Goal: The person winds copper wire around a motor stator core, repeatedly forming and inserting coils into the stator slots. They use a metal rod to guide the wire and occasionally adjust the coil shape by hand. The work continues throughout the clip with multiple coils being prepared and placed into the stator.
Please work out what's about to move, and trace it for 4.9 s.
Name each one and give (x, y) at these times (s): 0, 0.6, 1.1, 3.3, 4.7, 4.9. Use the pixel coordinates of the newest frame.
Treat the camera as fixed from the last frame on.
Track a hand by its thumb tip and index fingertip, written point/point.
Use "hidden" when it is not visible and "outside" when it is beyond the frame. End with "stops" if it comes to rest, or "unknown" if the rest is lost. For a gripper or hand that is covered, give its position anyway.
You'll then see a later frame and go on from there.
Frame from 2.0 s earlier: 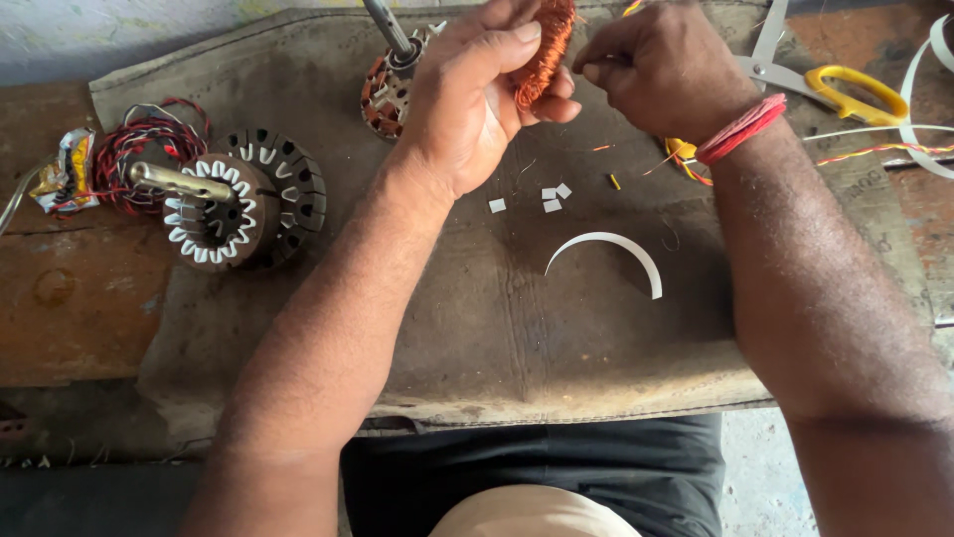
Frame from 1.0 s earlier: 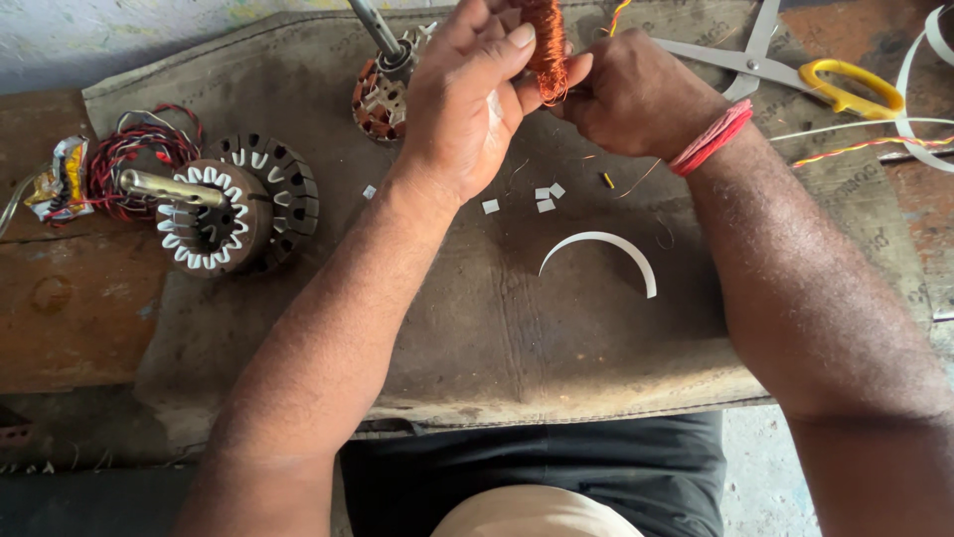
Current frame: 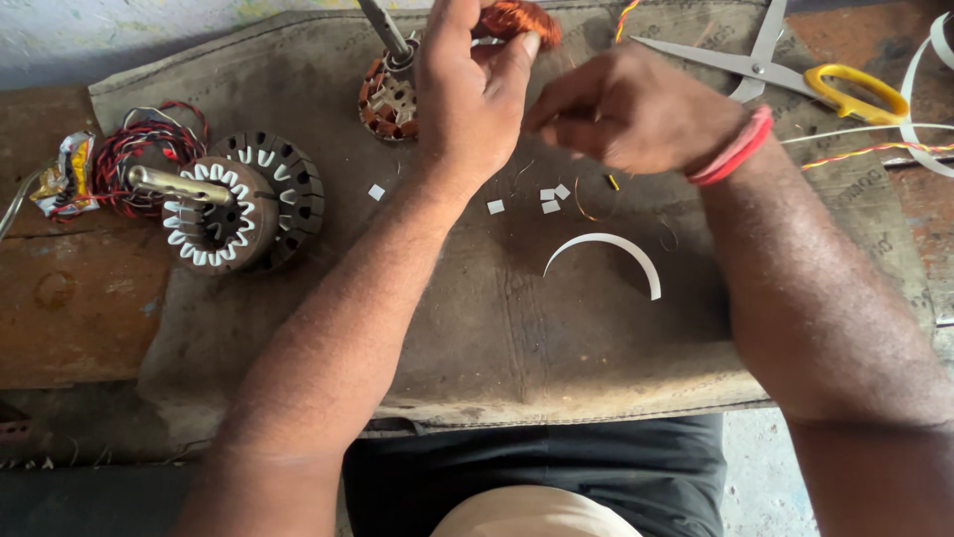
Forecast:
copper wire bundle: (516, 21) (543, 17) (559, 31) hidden (536, 71) (528, 38)
left hand: (529, 33)/(510, 2) (529, 35)/outside (519, 62)/(525, 28) (498, 1)/(490, 7) (534, 70)/(536, 50) (513, 35)/(528, 21)
right hand: (561, 135)/(537, 126) (563, 68)/(558, 64) (577, 39)/(569, 45) unknown

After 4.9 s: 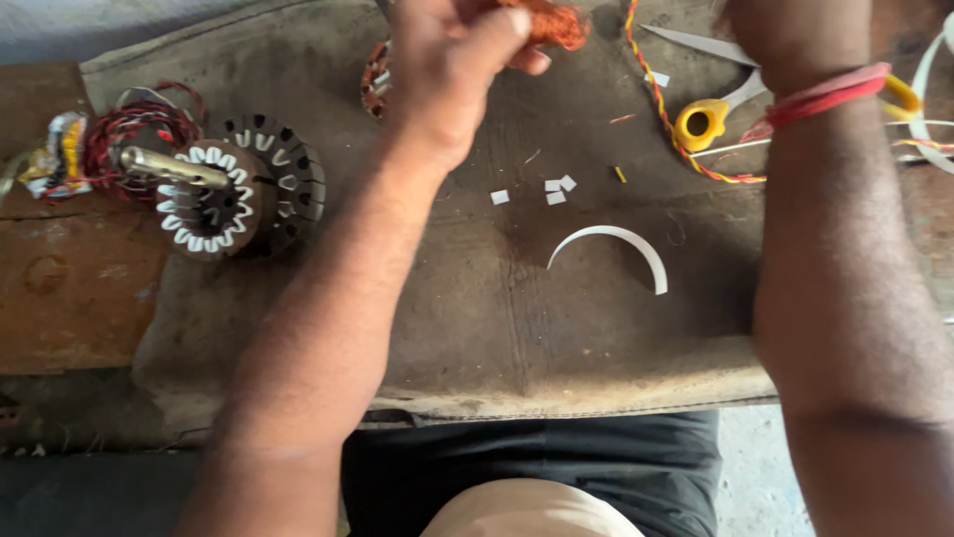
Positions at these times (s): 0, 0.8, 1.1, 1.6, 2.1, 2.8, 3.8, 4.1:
copper wire bundle: (543, 21) (524, 18) (523, 18) (594, 29) (536, 28) (591, 10) (538, 37) (521, 4)
left hand: (527, 18)/(542, 2) (532, 19)/outside (537, 18)/outside (564, 38)/(555, 9) (549, 28)/(548, 8) (581, 49)/outside (541, 50)/(546, 13) (524, 18)/outside

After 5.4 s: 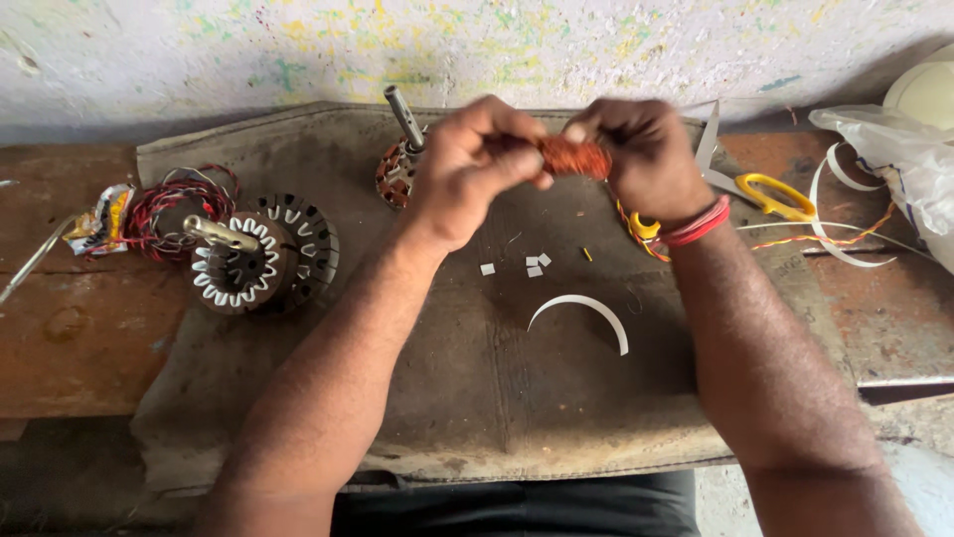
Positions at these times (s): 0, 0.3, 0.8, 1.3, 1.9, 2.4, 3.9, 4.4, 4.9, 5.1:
copper wire bundle: (568, 157) (539, 157) (543, 167) (563, 170) (545, 123) (560, 165) (556, 159) (503, 97) (508, 107) (516, 126)
left hand: (538, 153)/(534, 141) (532, 154)/(529, 143) (539, 164)/(535, 152) (537, 159)/(535, 147) (509, 124)/(506, 118) (537, 152)/(534, 144) (561, 168)/(560, 143) (501, 112)/(489, 86) (514, 123)/(501, 98) (530, 140)/(519, 111)
right hand: (563, 144)/(565, 148) (561, 147)/(564, 155) (561, 146)/(565, 148) (565, 134)/(568, 139) (551, 154)/(546, 146) (562, 133)/(567, 140) (567, 118)/(582, 124) (550, 149)/(552, 156) (546, 202)/(532, 184) (616, 135)/(575, 130)

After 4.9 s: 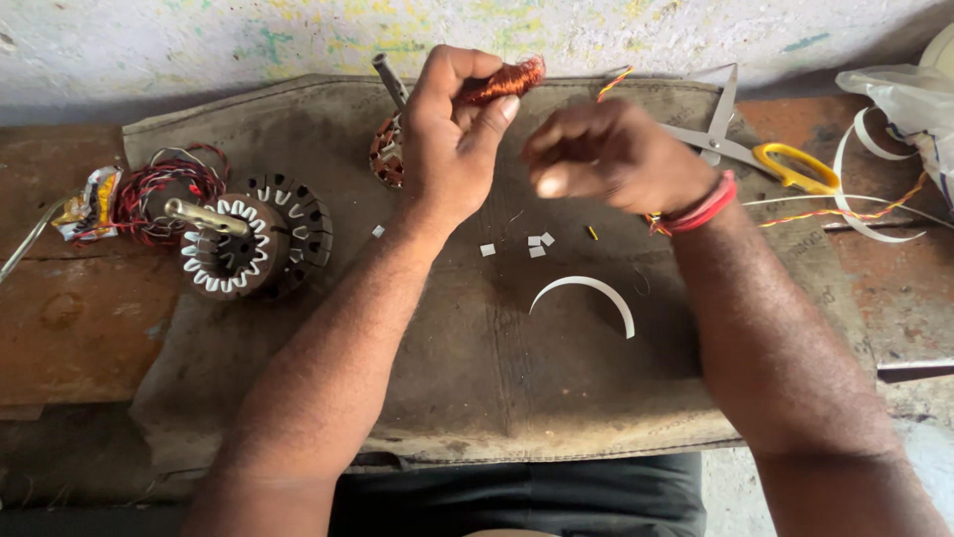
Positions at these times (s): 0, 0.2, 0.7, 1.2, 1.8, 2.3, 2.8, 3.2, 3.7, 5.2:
copper wire bundle: (502, 82) (512, 102) (541, 128) (539, 152) (520, 131) (549, 148) (514, 89) (508, 90) (532, 116) (526, 147)
left hand: (510, 99)/(495, 72) (527, 117)/(515, 86) (543, 144)/(539, 112) (546, 161)/(543, 139) (535, 129)/(529, 119) (540, 137)/(543, 140) (509, 98)/(501, 87) (507, 94)/(499, 86) (520, 113)/(518, 108) (534, 139)/(529, 138)
right hand: (545, 184)/(531, 165) (618, 109)/(575, 104) (597, 103)/(586, 60) outside/(813, 8) (790, 22)/outside (565, 123)/(565, 124) (563, 141)/(559, 144) (564, 148)/(565, 155) (571, 128)/(575, 139) (561, 135)/(564, 131)

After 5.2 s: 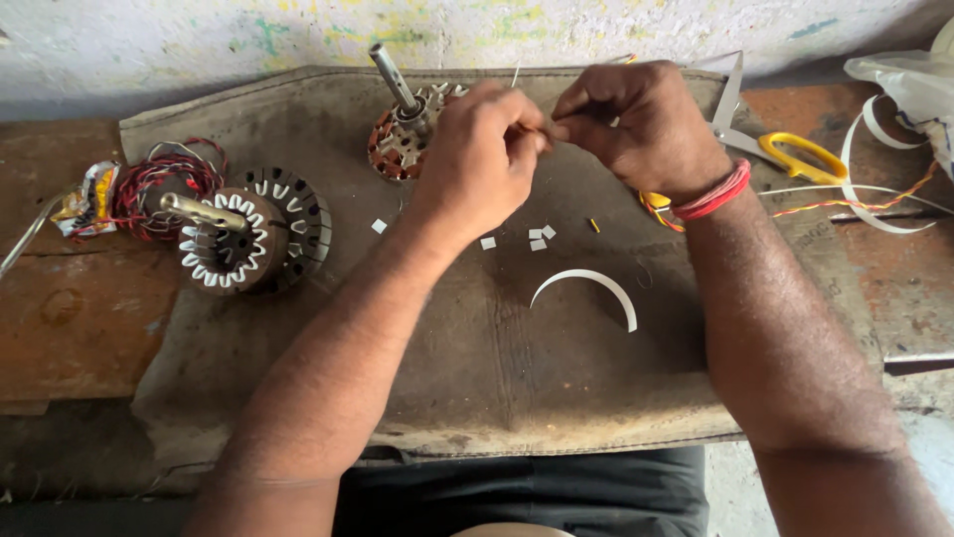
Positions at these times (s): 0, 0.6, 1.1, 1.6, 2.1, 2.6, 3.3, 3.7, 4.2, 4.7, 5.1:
copper wire bundle: (525, 137) (522, 107) (520, 81) (540, 151) (573, 92) (585, 178) hidden hidden hidden (575, 171) (575, 171)
copper-wound stator with steel shaft: (416, 133) (416, 133) (416, 133) (416, 133) (416, 133) (436, 131) (436, 133) (439, 141) (441, 134) stops
left hand: (533, 129)/(528, 128) (521, 111)/(516, 111) (511, 88)/(500, 85) (525, 116)/(527, 122) (463, 66)/(450, 47) (441, 82)/(405, 76) (438, 71)/(429, 91) (451, 77)/(432, 83) (442, 71)/(424, 87) stops
right hand: (561, 124)/(565, 120) (558, 121)/(554, 122) (550, 130)/(548, 127) (553, 127)/(548, 119) (552, 131)/(549, 98) (547, 163)/(551, 122) (493, 164)/(496, 142) (521, 129)/(521, 124) (514, 192)/(503, 199) (536, 169)/(541, 191) (578, 87)/(584, 95)

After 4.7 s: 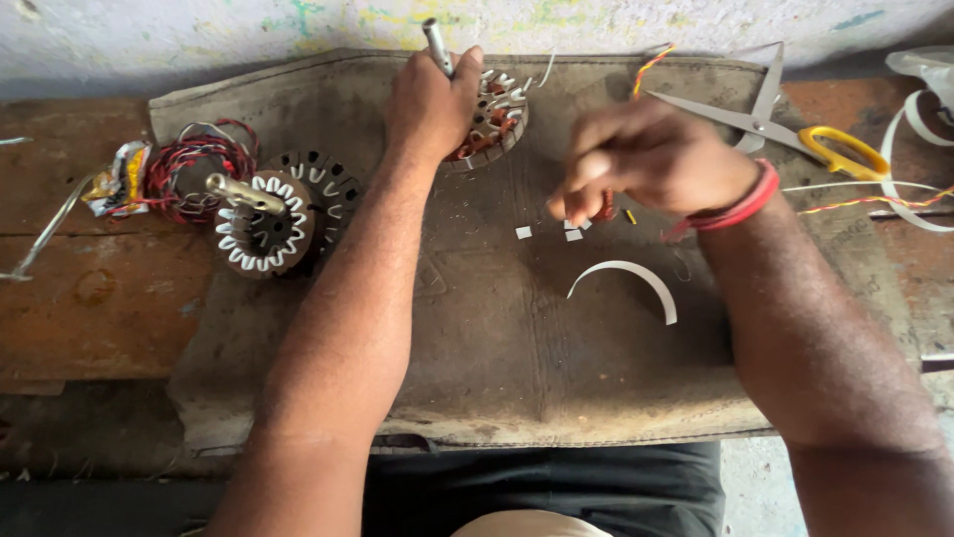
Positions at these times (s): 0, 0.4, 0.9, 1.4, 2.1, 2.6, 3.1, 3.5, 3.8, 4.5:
right hand: (585, 159)/(588, 182) (624, 75)/(629, 84) (539, 153)/(549, 107) (528, 139)/(536, 151) (582, 142)/(580, 175) outside/(700, 35) (539, 155)/(540, 104) (567, 168)/(560, 169) (615, 120)/(605, 135) (656, 127)/(645, 153)

